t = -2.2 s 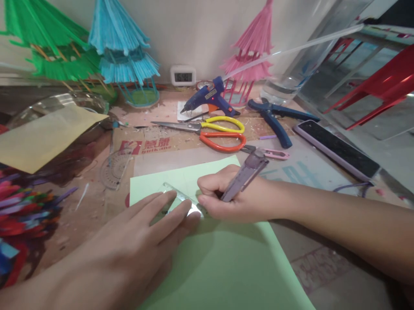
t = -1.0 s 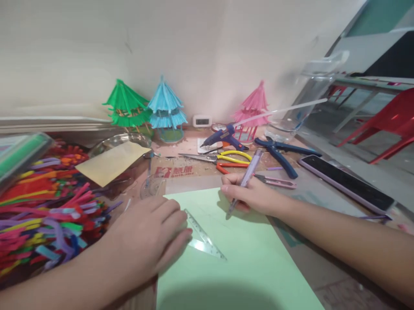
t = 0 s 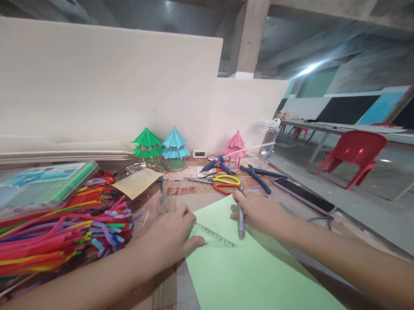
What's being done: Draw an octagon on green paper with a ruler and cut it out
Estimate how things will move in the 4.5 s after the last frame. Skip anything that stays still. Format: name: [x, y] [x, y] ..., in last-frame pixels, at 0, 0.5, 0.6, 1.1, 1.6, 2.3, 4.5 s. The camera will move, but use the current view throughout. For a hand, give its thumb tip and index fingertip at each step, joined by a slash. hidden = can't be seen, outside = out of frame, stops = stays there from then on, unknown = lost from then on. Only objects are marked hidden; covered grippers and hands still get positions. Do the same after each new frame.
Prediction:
green paper sheet: [249, 260] [257, 263] [256, 261] [267, 254] [261, 251] [262, 240] [250, 237]
purple pen: [241, 217] [236, 205] [233, 205] [236, 193] [232, 183] [239, 195] [227, 202]
clear triangle ruler: [210, 238] [213, 238] [210, 237] [215, 237] [215, 249] [188, 213] hidden
left hand: [198, 239]/[191, 227] [198, 235]/[202, 225] [192, 232]/[202, 232] [200, 246]/[203, 240] [199, 255]/[206, 242] [191, 204]/[188, 201] unknown
right hand: [234, 216]/[236, 206] [234, 204]/[227, 198] [235, 202]/[228, 197] [233, 190]/[228, 190] [227, 186]/[232, 180] [230, 190]/[229, 190] [214, 195]/[221, 196]

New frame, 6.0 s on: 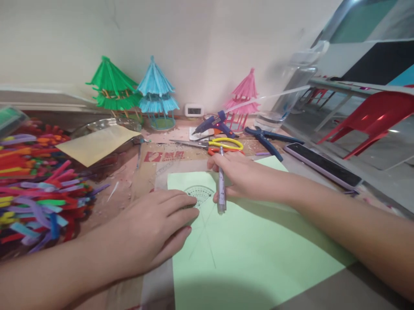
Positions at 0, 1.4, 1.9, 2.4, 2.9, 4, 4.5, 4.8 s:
green paper sheet: [249, 234] [240, 216] [236, 214] stops
purple pen: [221, 183] [229, 171] [228, 224] stops
clear protractor: [199, 195] [193, 193] [191, 211] stops
left hand: [187, 224]/[197, 217] [188, 225]/[190, 194] [190, 223]/[195, 209] [183, 211]/[199, 205] [185, 207]/[200, 204] [180, 208]/[200, 205] [175, 203]/[196, 205] [176, 202]/[195, 204]
right hand: [211, 199]/[208, 173] [220, 166]/[220, 167] [207, 213]/[208, 213] [210, 207]/[208, 212] [210, 208]/[207, 211] [213, 206]/[206, 211] stops

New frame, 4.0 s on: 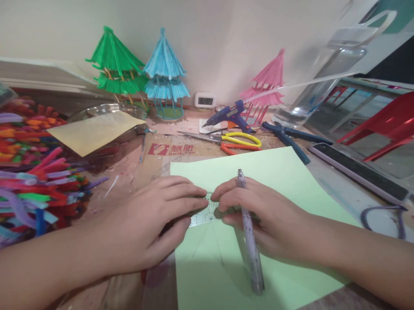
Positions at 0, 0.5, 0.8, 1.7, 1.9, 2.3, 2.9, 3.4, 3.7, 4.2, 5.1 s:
left hand: [188, 213]/[212, 210] [183, 206]/[207, 210] [184, 204]/[206, 208] [195, 222]/[209, 207] [195, 222]/[209, 209] [195, 223]/[209, 211] [195, 223]/[209, 210] [195, 221]/[211, 203] [195, 219]/[211, 206] [194, 221]/[210, 208] [192, 217]/[199, 218]

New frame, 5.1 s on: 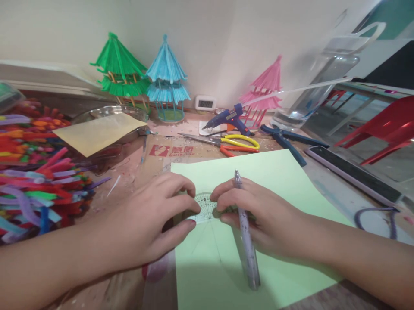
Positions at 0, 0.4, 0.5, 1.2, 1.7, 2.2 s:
left hand: [191, 216]/[198, 217] [190, 220]/[188, 228] [189, 220]/[189, 226] [192, 222]/[191, 225] [191, 223]/[191, 226] [191, 218]/[198, 221]

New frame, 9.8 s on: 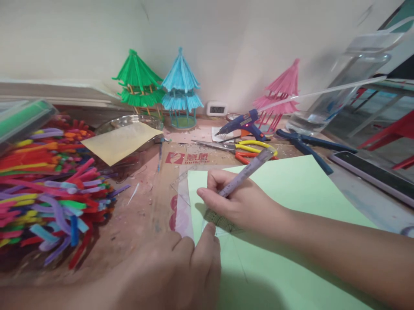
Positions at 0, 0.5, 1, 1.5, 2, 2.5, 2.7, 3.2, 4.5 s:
purple pen: [243, 176] [236, 175] [246, 164] [246, 160] [259, 152] [252, 157] [251, 157] [251, 158] [248, 161]
clear protractor: [219, 223] [222, 221] [226, 218] [225, 224] hidden hidden hidden hidden hidden
yellow paper sheet: [120, 142] [120, 142] [120, 142] [120, 142] [120, 142] [120, 142] [120, 142] [120, 142] [109, 111]
right hand: [197, 193]/[218, 202] [191, 184]/[207, 196] [203, 156]/[211, 178] [215, 143]/[216, 166] [232, 131]/[222, 156] [217, 141]/[215, 165] [217, 143]/[215, 165] [216, 143]/[217, 165] [209, 151]/[214, 169]

